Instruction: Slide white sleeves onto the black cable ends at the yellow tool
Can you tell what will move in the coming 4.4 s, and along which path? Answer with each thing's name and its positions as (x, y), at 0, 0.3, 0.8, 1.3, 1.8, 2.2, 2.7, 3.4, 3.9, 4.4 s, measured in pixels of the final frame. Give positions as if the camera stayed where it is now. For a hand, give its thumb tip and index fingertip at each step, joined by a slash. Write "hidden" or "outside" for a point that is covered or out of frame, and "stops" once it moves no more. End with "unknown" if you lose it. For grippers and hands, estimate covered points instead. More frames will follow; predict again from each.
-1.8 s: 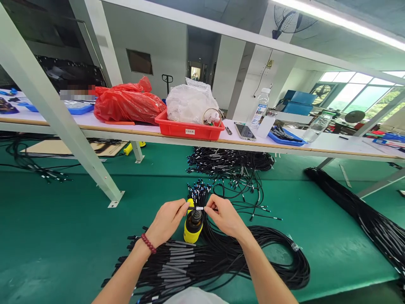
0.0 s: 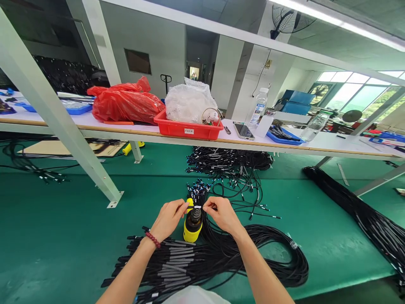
black cable with white sleeve: (197, 207) (197, 206) (198, 207) (198, 206) (197, 207) (197, 207) (196, 208) (195, 210) (193, 226) (190, 237)
left hand: (190, 201)/(185, 216) (190, 203)/(186, 212) (189, 201)/(185, 216) (189, 205)/(188, 207) (189, 204)/(187, 209) (190, 204)/(186, 217) (188, 202)/(183, 219) (185, 205)/(183, 221) (190, 222)/(183, 234) (182, 230)/(178, 249)
right hand: (205, 207)/(203, 212) (205, 207)/(203, 210) (205, 207)/(202, 212) (206, 208)/(203, 211) (205, 208)/(203, 211) (205, 209)/(203, 212) (204, 207)/(203, 215) (202, 209)/(202, 218) (199, 227)/(200, 235) (199, 239)/(201, 248)

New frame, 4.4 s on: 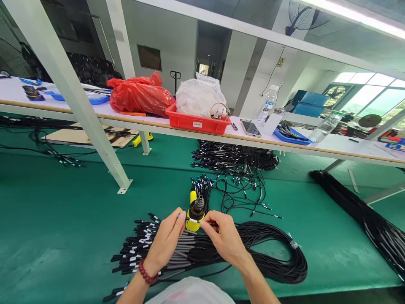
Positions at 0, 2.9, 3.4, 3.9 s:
black cable with white sleeve: (194, 220) (227, 173) (215, 223) (209, 229)
right hand: (202, 222)/(203, 231) (227, 175)/(219, 177) (221, 225)/(213, 232) (216, 229)/(213, 233)

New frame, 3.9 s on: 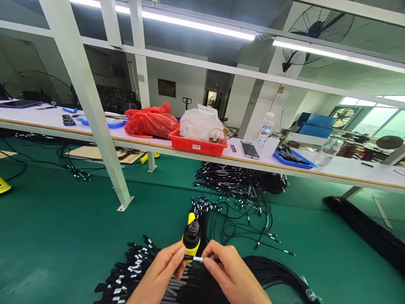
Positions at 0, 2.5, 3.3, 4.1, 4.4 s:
black cable with white sleeve: hidden outside outside (186, 248) (193, 235)
left hand: (185, 248)/(188, 252) outside outside (171, 257)/(177, 252) (181, 237)/(183, 243)
right hand: (206, 261)/(202, 265) outside outside/(172, 303) (196, 245)/(197, 254) (200, 233)/(203, 240)

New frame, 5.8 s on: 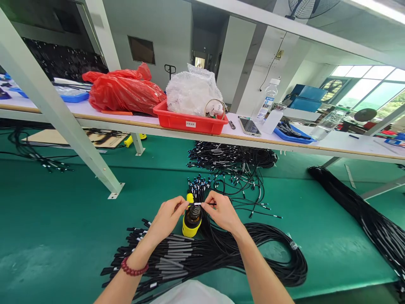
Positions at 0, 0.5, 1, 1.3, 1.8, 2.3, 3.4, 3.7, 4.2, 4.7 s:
left hand: (190, 201)/(185, 214) (189, 201)/(187, 209) (188, 199)/(184, 214) (189, 201)/(186, 212) (189, 200)/(184, 213) (190, 202)/(187, 209) (189, 203)/(188, 206) (188, 201)/(183, 215) stops

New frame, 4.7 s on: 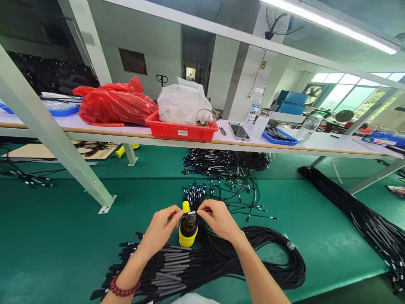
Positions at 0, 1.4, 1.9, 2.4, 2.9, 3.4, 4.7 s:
left hand: (184, 211)/(180, 224) (183, 208)/(177, 224) (185, 209)/(178, 230) (184, 211)/(183, 218) (184, 210)/(183, 218) (185, 211)/(186, 213) (182, 215)/(181, 225)
right hand: (199, 211)/(199, 217) (199, 211)/(200, 220) (199, 208)/(202, 224) (200, 212)/(200, 219) (199, 213)/(199, 219) (199, 212)/(199, 217) (197, 215)/(200, 225)

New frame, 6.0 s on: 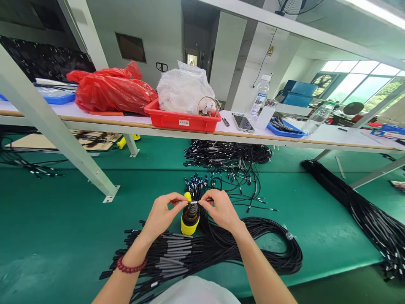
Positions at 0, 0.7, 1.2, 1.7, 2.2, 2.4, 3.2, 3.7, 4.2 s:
black cable with white sleeve: (194, 202) (194, 203) (209, 188) hidden hidden hidden hidden hidden hidden
black cable with white sleeve: hidden hidden hidden (150, 293) outside outside outside (160, 283) (154, 292)
left hand: (187, 201)/(189, 204) (186, 199)/(188, 198) (164, 209)/(169, 206) (130, 287)/(133, 287) outside outside outside (149, 283)/(156, 281) (148, 271)/(159, 251)
right hand: (200, 201)/(202, 206) (200, 200)/(203, 211) (217, 186)/(214, 187) (226, 221)/(224, 218) (173, 298)/(173, 289) (173, 292)/(175, 289) (173, 282)/(170, 288) (182, 267)/(183, 276) (186, 262)/(187, 276)

